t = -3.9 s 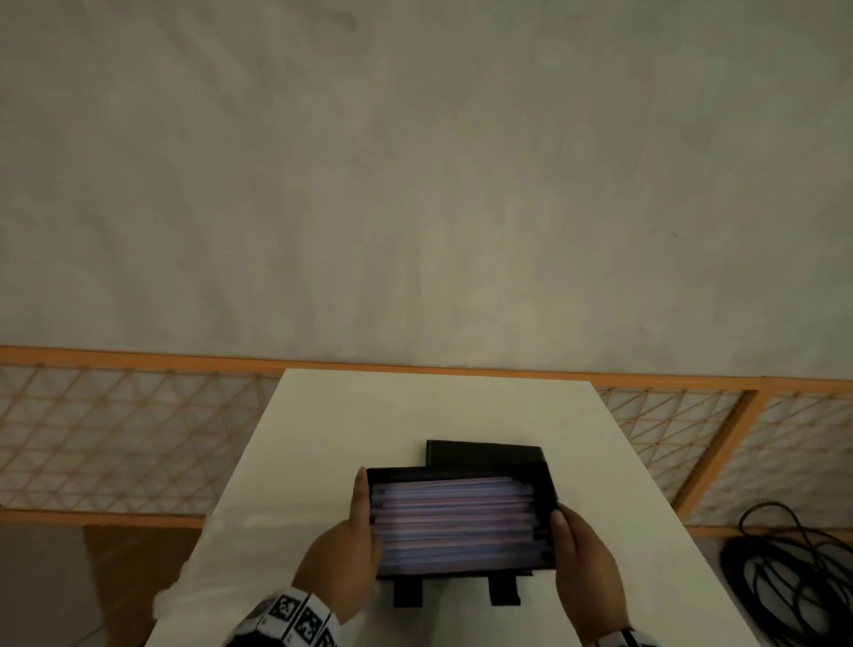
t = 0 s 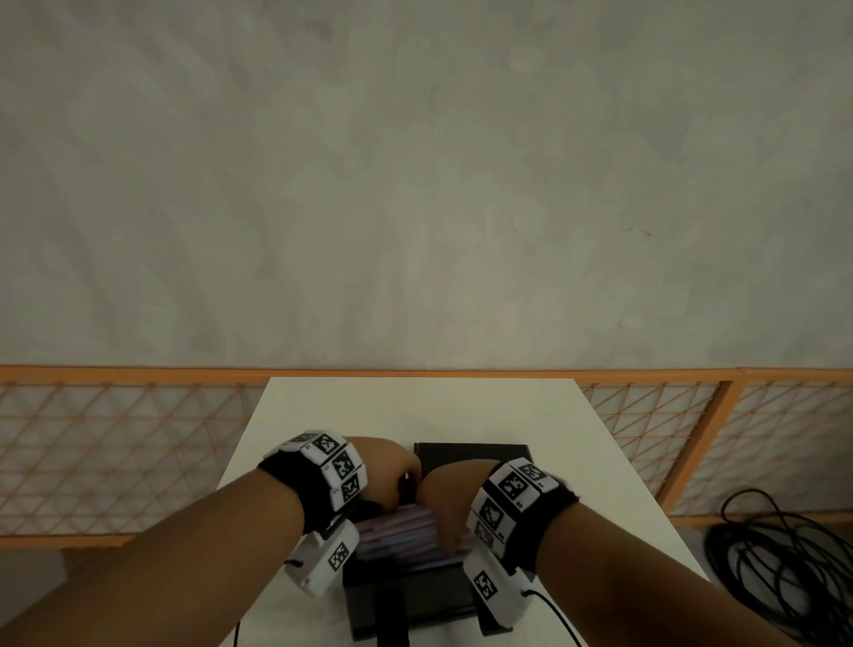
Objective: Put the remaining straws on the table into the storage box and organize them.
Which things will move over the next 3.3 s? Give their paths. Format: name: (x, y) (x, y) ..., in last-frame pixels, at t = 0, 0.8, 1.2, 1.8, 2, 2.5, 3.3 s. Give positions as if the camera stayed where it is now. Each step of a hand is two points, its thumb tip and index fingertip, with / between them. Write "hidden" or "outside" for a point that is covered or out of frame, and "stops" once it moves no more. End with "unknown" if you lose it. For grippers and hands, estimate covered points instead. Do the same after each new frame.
black storage box: (424, 567) (446, 557) (445, 531) (447, 520) (460, 512) (462, 499) (470, 504)
bunch of pink and blue straws: (404, 536) (443, 531) (442, 513) (441, 493) (452, 488) (458, 486) (474, 491)
left hand: (394, 498)/(411, 484) (365, 526)/(341, 474) (356, 500)/(348, 456) (359, 487)/(361, 454) (366, 483)/(371, 446) (363, 497)/(370, 447) (369, 478)/(367, 422)
right hand: (455, 548)/(454, 528) (542, 560)/(542, 545) unknown

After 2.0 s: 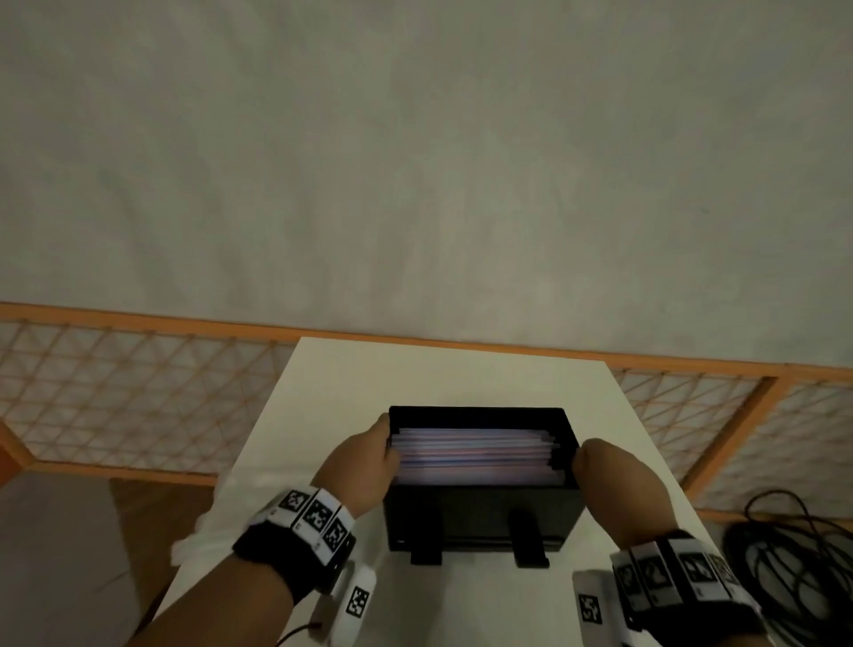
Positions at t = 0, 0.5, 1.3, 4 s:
black storage box: (482, 482) (486, 470) (494, 476) (526, 482)
bunch of pink and blue straws: (477, 458) (484, 456) (500, 462) (518, 462)
left hand: (392, 445)/(399, 410) (389, 458)/(398, 410) (397, 440)/(397, 385) unknown
right hand: (580, 510)/(583, 499) (588, 450)/(592, 466) (611, 477)/(620, 506) unknown

